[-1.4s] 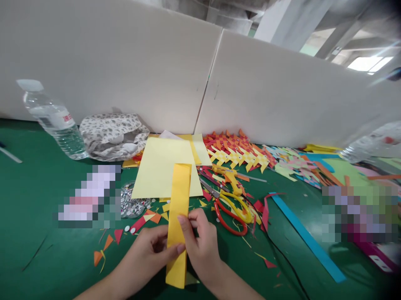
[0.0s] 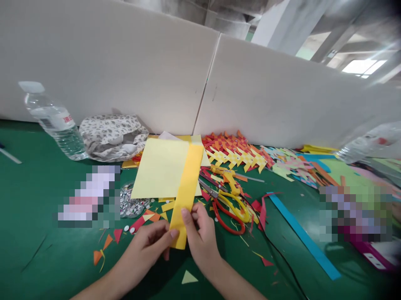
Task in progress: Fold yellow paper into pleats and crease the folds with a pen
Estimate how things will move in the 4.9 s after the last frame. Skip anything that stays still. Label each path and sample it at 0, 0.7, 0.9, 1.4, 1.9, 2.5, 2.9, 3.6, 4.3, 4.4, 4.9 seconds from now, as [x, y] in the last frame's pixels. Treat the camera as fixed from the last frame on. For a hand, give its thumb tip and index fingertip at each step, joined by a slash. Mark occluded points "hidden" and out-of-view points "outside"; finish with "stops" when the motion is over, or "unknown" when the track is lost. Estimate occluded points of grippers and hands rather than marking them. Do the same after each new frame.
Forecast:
pleated yellow paper strip: [187, 193] [174, 208] [176, 213] [176, 231] [178, 245] [180, 257] [182, 264] [169, 237] [151, 201] [148, 202] [137, 205]
left hand: [179, 228]/[171, 248] [174, 230]/[157, 261] [178, 236]/[160, 269] [177, 239]/[161, 267] [177, 234]/[161, 263] [178, 239]/[161, 263] [180, 240]/[167, 263] [140, 193]/[140, 213] [145, 195]/[145, 222] [156, 206]/[152, 233] [162, 210]/[157, 236]
right hand: [183, 211]/[187, 222] [176, 219]/[182, 228] [184, 209]/[182, 220] [181, 211]/[180, 221] [180, 213]/[183, 227] [179, 213]/[184, 230] [181, 212]/[183, 228] [171, 219]/[176, 224] [176, 214]/[182, 202] [176, 215]/[183, 202] [174, 220]/[184, 197]

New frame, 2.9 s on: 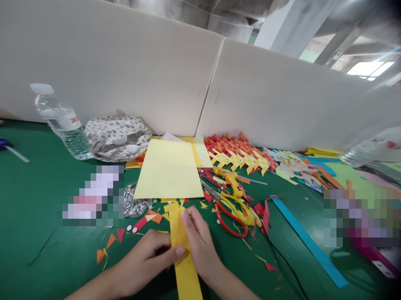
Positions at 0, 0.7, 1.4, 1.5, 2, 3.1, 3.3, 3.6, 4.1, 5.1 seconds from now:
pleated yellow paper strip: [185, 265] [172, 237] [154, 201] [152, 203] [141, 205] [186, 221] [186, 221] [195, 227] [212, 244] [224, 249]
left hand: [183, 240]/[169, 264] [143, 193]/[143, 213] [149, 195]/[148, 222] [159, 206]/[155, 233] [165, 210]/[160, 237] [169, 221]/[159, 254] [170, 221]/[161, 254] [164, 225]/[166, 256] [171, 227]/[167, 259] [170, 226]/[163, 250]
right hand: [184, 212]/[186, 229] [173, 219]/[178, 225] [179, 215]/[185, 203] [179, 215]/[186, 203] [177, 221]/[187, 198] [183, 213]/[191, 238] [181, 218]/[189, 243] [179, 219]/[188, 253] [167, 231]/[185, 263] [175, 226]/[178, 225]

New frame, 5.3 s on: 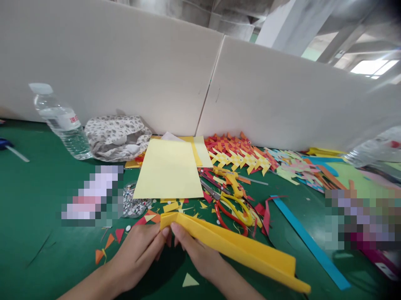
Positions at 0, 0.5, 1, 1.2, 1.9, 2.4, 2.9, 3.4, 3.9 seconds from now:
pleated yellow paper strip: [227, 244] [204, 225] [166, 229] [164, 231] [142, 230] [116, 247] [121, 248] [154, 227] [185, 221]
left hand: [167, 229]/[164, 250] [170, 231]/[163, 262] [167, 232]/[157, 264] [168, 229]/[155, 268] [168, 227]/[159, 262] [165, 219]/[151, 250] [169, 229]/[155, 265] [164, 214]/[152, 250] [166, 218]/[156, 254]
right hand: [176, 224]/[178, 245] [180, 221]/[188, 251] [174, 223]/[182, 263] [183, 215]/[189, 249] [186, 209]/[190, 237] [196, 205]/[196, 245] [181, 216]/[189, 252] [184, 218]/[190, 252] [177, 220]/[190, 253]

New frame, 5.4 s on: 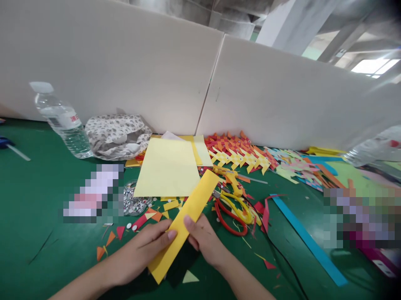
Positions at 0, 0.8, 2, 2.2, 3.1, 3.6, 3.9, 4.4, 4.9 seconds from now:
pleated yellow paper strip: [185, 223] [175, 246] [170, 239] [172, 241] [170, 250] [170, 241] [179, 233] [184, 225] [184, 226]
left hand: [177, 232]/[179, 243] [181, 250]/[160, 260] [177, 229]/[179, 219] [172, 218]/[183, 222] [180, 243]/[184, 254] [182, 246]/[183, 252] [182, 245]/[178, 256] [176, 231]/[176, 240] [170, 234]/[171, 235]
right hand: [183, 215]/[191, 239] [196, 205]/[206, 229] [184, 212]/[185, 199] [182, 213]/[184, 201] [175, 217]/[174, 220] [188, 203]/[182, 210] [179, 210]/[173, 216] [200, 196]/[180, 207] [187, 225]/[175, 230]

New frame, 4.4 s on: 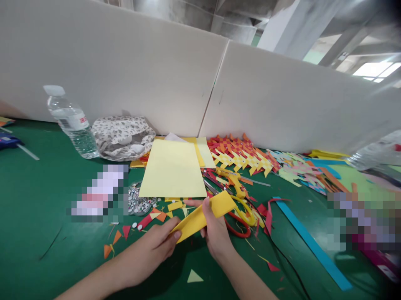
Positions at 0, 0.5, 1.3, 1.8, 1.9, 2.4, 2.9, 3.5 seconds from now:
pleated yellow paper strip: [190, 225] [190, 226] [191, 214] [192, 213] [192, 212] [188, 212] [186, 215] [186, 220]
left hand: [183, 231]/[181, 240] [175, 234]/[177, 235] [180, 224]/[181, 229] [174, 223]/[182, 221] [172, 225]/[178, 224] [165, 222]/[169, 229] [173, 223]/[170, 233] [177, 227]/[171, 240]
right hand: [206, 197]/[186, 207] [192, 225]/[182, 230] [192, 207]/[192, 206] [188, 207]/[191, 207] [186, 208]/[189, 208] [187, 211]/[190, 202] [179, 219]/[183, 210] [193, 208]/[196, 203]

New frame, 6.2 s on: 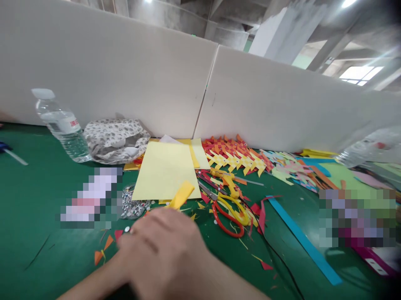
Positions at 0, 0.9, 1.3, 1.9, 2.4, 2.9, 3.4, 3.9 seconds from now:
pleated yellow paper strip: [166, 217] [151, 222] [148, 224] [148, 225] [145, 228] [148, 225] [151, 221] [160, 222]
left hand: [163, 219]/[173, 228] [157, 219]/[164, 214] [163, 219]/[168, 216] [164, 218]/[171, 218] [148, 225]/[169, 219] [151, 225]/[171, 216] [159, 215]/[163, 215] [147, 221]/[161, 219]

